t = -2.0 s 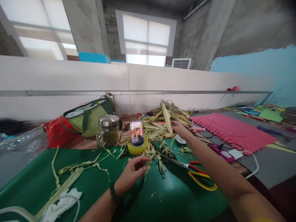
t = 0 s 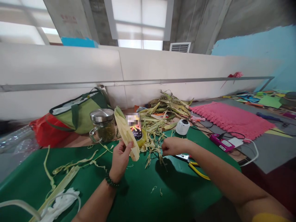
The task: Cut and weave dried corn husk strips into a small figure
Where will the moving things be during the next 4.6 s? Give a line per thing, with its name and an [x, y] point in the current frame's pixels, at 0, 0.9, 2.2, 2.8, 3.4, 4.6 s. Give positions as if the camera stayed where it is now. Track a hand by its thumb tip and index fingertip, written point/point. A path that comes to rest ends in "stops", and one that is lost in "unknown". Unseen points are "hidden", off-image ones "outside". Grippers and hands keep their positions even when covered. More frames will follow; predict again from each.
broad pale corn husk: [127, 133] [117, 132] [109, 131] [109, 129] [112, 130] [136, 142]
bunch of thin husk shreds: [156, 153] [153, 137] [163, 141] stops
left hand: [136, 142]/[134, 141] [127, 139]/[127, 138] [118, 135]/[119, 137] [118, 136]/[120, 136] [121, 137]/[121, 137] [142, 145]/[139, 142]
right hand: [163, 150]/[164, 151] [151, 139]/[152, 137] [137, 158]/[134, 159] outside outside/[115, 221] [144, 148]/[149, 155]

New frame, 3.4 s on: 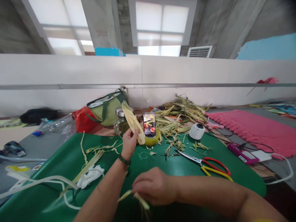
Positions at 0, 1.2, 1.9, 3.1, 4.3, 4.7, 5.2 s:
broad pale corn husk: [133, 123] [151, 136] [151, 132] [144, 137] [144, 137] [145, 138] [145, 140]
small twisted husk scrap: [134, 197] hidden hidden hidden hidden hidden [126, 172]
left hand: [141, 129]/[139, 130] [157, 140]/[154, 137] [161, 142]/[157, 137] [154, 138]/[151, 136] [144, 133]/[142, 132] [138, 133]/[141, 134] [140, 131]/[130, 120]
right hand: [135, 197]/[133, 194] [158, 143]/[162, 150] [161, 138]/[162, 145] [154, 144]/[156, 143] [162, 136]/[161, 142] [159, 139]/[161, 145] [157, 144]/[165, 152]

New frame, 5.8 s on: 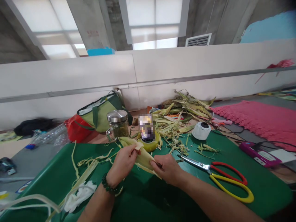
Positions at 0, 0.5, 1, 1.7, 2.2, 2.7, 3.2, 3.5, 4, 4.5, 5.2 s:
broad pale corn husk: [142, 157] [147, 150] [139, 183] [144, 175] [146, 175] [139, 168] [143, 169] [145, 170] [149, 171] [155, 180] [150, 180]
red and yellow handled scissors: [210, 170] [210, 170] [210, 170] [210, 170] [210, 170] [210, 170] [234, 179] [251, 187] [215, 176] [183, 153] [198, 183]
narrow husk strip: hidden [70, 145] [87, 172] stops
left hand: [139, 149]/[138, 157] [76, 140]/[74, 147] [119, 137]/[115, 136] [150, 158]/[151, 164] [155, 156]/[147, 162] [153, 155]/[152, 157] [155, 160]/[153, 153] [157, 159]/[155, 149] [156, 152]/[163, 151] [171, 170]/[173, 174] [164, 159]/[164, 167]
right hand: [151, 161]/[160, 169] [159, 151]/[171, 156] [156, 172]/[164, 174] [160, 158]/[157, 149] [159, 154]/[156, 143] [185, 152]/[180, 145] unknown

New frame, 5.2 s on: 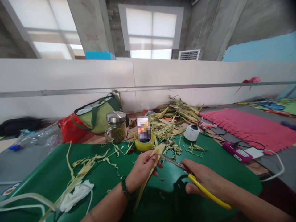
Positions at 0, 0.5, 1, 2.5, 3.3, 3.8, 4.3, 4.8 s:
broad pale corn husk: [149, 173] [147, 183] [139, 171] [179, 139] [142, 137] [145, 139] [153, 137] [152, 140]
red and yellow handled scissors: [190, 175] [189, 179] hidden [200, 159] stops
left hand: [161, 153]/[160, 162] [164, 157]/[163, 168] [140, 139]/[148, 140] [58, 136]/[56, 145] [153, 146]/[150, 154] [147, 142]/[152, 149] [150, 151]/[147, 155] [150, 144]/[150, 145]
right hand: [181, 187]/[186, 176] [179, 180]/[190, 184] unknown

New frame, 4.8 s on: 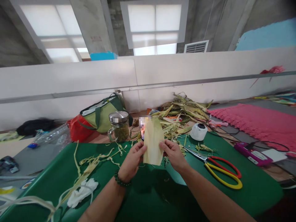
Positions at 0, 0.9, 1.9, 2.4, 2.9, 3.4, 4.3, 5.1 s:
left hand: [151, 145]/[151, 146] [152, 146]/[151, 143] [156, 157]/[156, 158] [158, 156]/[155, 163] [158, 158]/[155, 164] [155, 158]/[152, 166] [154, 150]/[151, 145] [157, 155]/[155, 157]
right hand: [158, 143]/[158, 148] [157, 148]/[158, 150] [153, 157]/[152, 150] [155, 155]/[155, 154] [155, 157]/[154, 154] [153, 160]/[153, 157] [153, 150]/[156, 155] [154, 154]/[152, 156]

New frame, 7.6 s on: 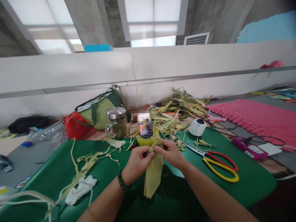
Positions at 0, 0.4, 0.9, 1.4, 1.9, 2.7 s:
broad pale corn husk: [154, 170] [160, 164] [158, 141] [156, 137] [152, 138] [152, 137]
left hand: [155, 152]/[150, 160] [157, 167]/[155, 170] [159, 155]/[158, 158] [159, 154]/[158, 158] [158, 154]/[159, 155] [155, 154]/[157, 152]
right hand: [154, 148]/[154, 149] [163, 136]/[163, 140] [156, 146]/[156, 148] [158, 158]/[154, 156] [156, 155]/[155, 153] [155, 154]/[155, 156]

